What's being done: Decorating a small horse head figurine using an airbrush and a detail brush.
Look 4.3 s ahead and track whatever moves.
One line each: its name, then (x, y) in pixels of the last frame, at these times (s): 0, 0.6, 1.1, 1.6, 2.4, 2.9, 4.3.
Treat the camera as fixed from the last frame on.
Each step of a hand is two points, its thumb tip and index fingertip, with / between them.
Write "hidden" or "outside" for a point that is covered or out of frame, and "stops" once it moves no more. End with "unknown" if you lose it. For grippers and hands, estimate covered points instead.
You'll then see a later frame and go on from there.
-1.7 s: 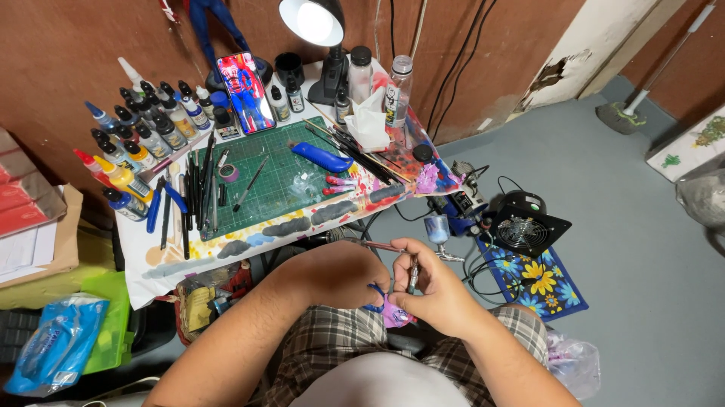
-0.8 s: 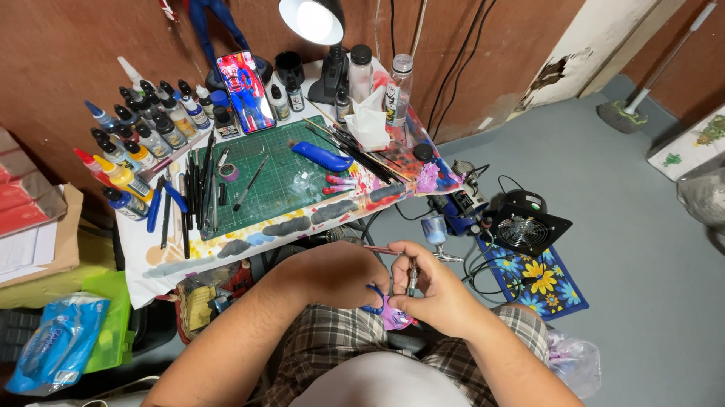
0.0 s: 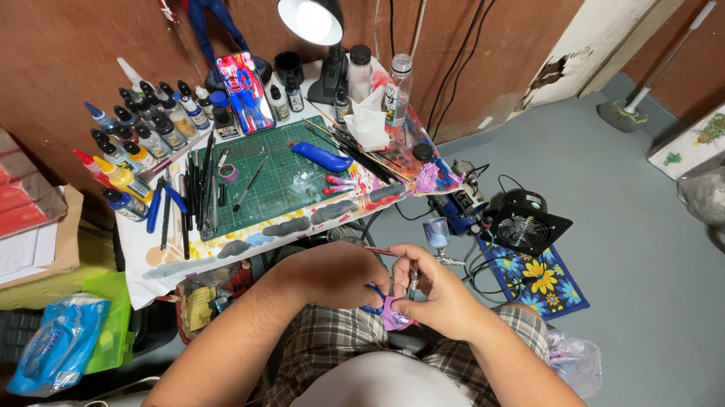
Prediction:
small red and blue figurine with pink masking tape: (392, 314) (393, 312) (419, 273) (456, 283) (455, 281) (452, 281) (446, 281)
airbrush with paint cup: (412, 257) (416, 258) (517, 251) (515, 256) (505, 257) (502, 258) (500, 255)
left hand: (366, 303)/(374, 299) (368, 300)/(372, 299) (403, 284)/(410, 273) (447, 299)/(451, 286) (445, 281)/(450, 277) (447, 280)/(452, 276) (440, 295)/(448, 270)
right hand: (396, 309)/(389, 252) (398, 309)/(391, 253) (475, 274)/(513, 233) (477, 277)/(509, 234) (467, 277)/(499, 234) (463, 278)/(496, 236) (461, 276)/(490, 233)

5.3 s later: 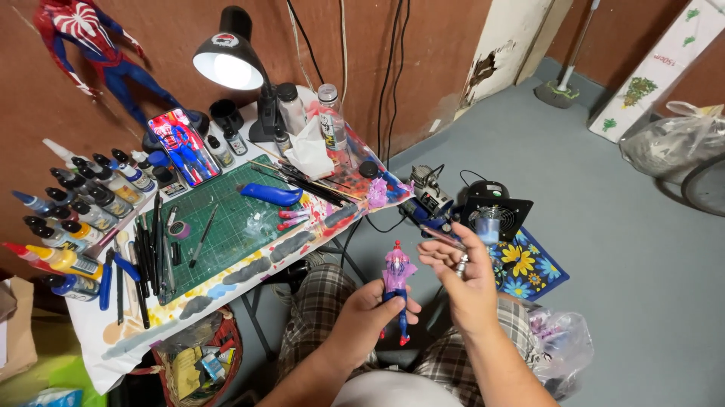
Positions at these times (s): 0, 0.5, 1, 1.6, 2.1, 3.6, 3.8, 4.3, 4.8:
small red and blue figurine with pink masking tape: (395, 285) (385, 277) (379, 274) (403, 285) (414, 285) (204, 235) (209, 234) (219, 228) (219, 228)
airbrush with paint cup: (464, 245) (492, 259) (475, 265) (458, 281) (436, 254) (438, 282) (438, 280) (447, 280) (442, 265)
small roll of pink masking tape: (179, 230) (179, 230) (179, 230) (179, 230) (179, 230) hidden hidden hidden (281, 240)
left hand: (398, 303)/(409, 294) (391, 297)/(403, 284) (389, 293)/(400, 287) (409, 307)/(420, 292) (420, 306)/(423, 300) (226, 248)/(216, 239) (223, 249)/(214, 240) (174, 243)/(174, 240) (267, 270)/(270, 262)
right hand: (439, 269)/(451, 225) (473, 267)/(476, 249) (462, 276)/(456, 259) (448, 292)/(439, 280) (432, 280)/(431, 247) (428, 290)/(427, 284) (436, 290)/(428, 293) (444, 287)/(434, 288) (433, 288)/(424, 277)

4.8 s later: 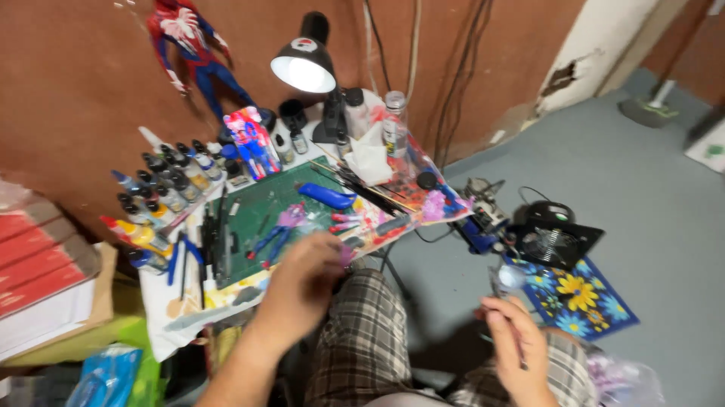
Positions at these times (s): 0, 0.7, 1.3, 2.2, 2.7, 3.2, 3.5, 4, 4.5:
small red and blue figurine with pink masking tape: (283, 226) (283, 226) (283, 226) (283, 226) (283, 226) (283, 226) (283, 226) (289, 233) (296, 236)
airbrush with paint cup: (501, 303) (486, 309) (477, 317) (474, 325) (485, 319) (504, 309) (488, 320) (504, 315) (498, 303)
small roll of pink masking tape: (343, 256) (452, 307) (442, 311) (298, 255) (241, 233) stops
torn strip of pink masking tape: hidden hidden hidden hidden (464, 322) (464, 329) (458, 328) (477, 310) (472, 300)
left hand: (323, 280)/(327, 273) (451, 321)/(449, 312) (444, 325)/(439, 324) (258, 224)/(256, 230) (431, 325)/(431, 311) (450, 339)/(446, 336) (453, 334)/(446, 331) (293, 244)/(272, 231) (293, 249)/(285, 242)
right hand: (488, 326)/(479, 313) (462, 322)/(462, 322) (454, 330)/(456, 316) (461, 340)/(451, 332) (469, 332)/(462, 320) (489, 328)/(482, 307) (467, 335)/(465, 328) (482, 321)/(481, 315) (479, 312)/(475, 305)

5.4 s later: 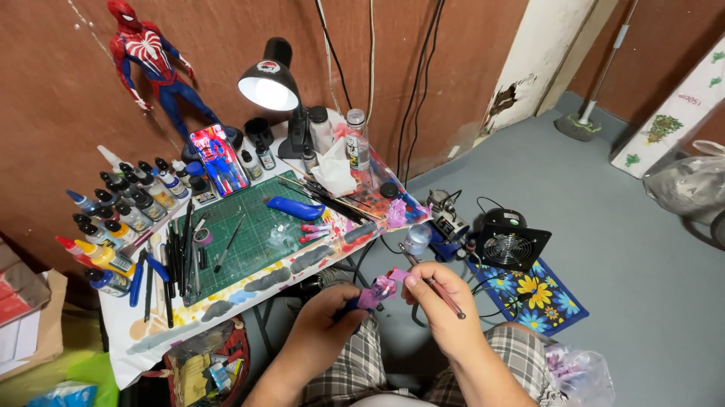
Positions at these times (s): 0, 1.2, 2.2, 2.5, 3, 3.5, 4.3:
small red and blue figurine with pink masking tape: (372, 296) (382, 310) (393, 311) (406, 308) (415, 311) (412, 310) (440, 271)
airbrush with paint cup: (424, 272) (440, 287) (450, 295) (459, 281) (455, 266) (455, 271) (535, 300)
left hand: (359, 318)/(366, 304) (368, 310)/(373, 302) (376, 319)/(384, 304) (397, 327)/(402, 314) (405, 329)/(405, 314) (402, 333)/(408, 316) (434, 294)/(438, 287)
right hand: (412, 282)/(406, 285) (425, 316)/(427, 295) (422, 346)/(427, 286) (445, 315)/(442, 267) (434, 287)/(439, 256) (444, 287)/(442, 260) (526, 298)/(539, 284)

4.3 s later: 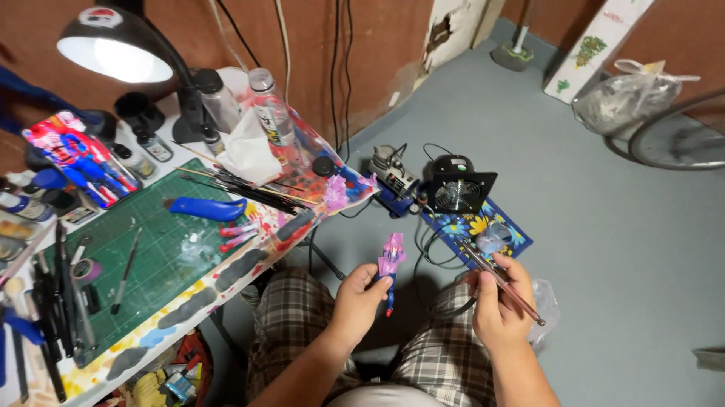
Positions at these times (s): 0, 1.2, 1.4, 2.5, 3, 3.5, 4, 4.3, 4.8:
small red and blue figurine with pink masking tape: (389, 263) (402, 269) (404, 268) (402, 267) (397, 264) (383, 270) (374, 278) stops
airbrush with paint cup: (494, 277) (498, 279) (495, 282) (464, 284) (474, 278) (439, 254) (386, 193) (387, 192) (394, 197)
left hand: (387, 282)/(391, 272) (400, 284)/(394, 279) (403, 282)/(403, 276) (403, 282)/(405, 276) (398, 280)/(401, 274) (386, 283)/(386, 277) (376, 285)/(375, 283) stops
right hand: (485, 277)/(496, 259) (492, 278)/(495, 262) (487, 281)/(489, 264) (459, 286)/(462, 271) (470, 283)/(472, 265) (432, 254)/(432, 237) (385, 195)/(383, 187) (387, 194)/(387, 186) (393, 198)/(392, 181)

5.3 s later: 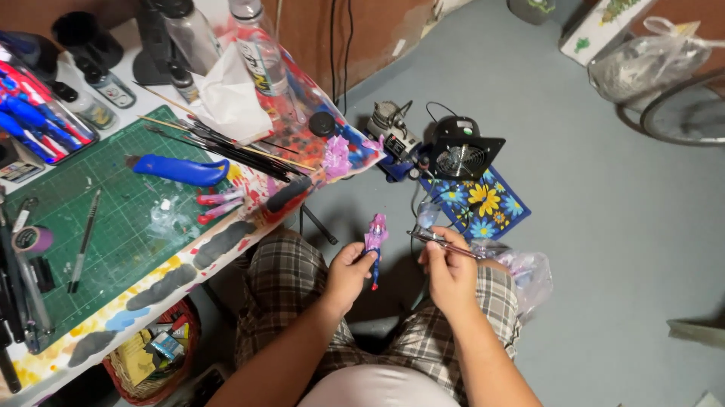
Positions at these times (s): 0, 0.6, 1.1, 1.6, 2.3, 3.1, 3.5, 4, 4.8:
airbrush with paint cup: (439, 242) (423, 244) stops
right hand: (434, 244)/(432, 229) (418, 247)/(418, 236) (417, 248)/(416, 238) stops

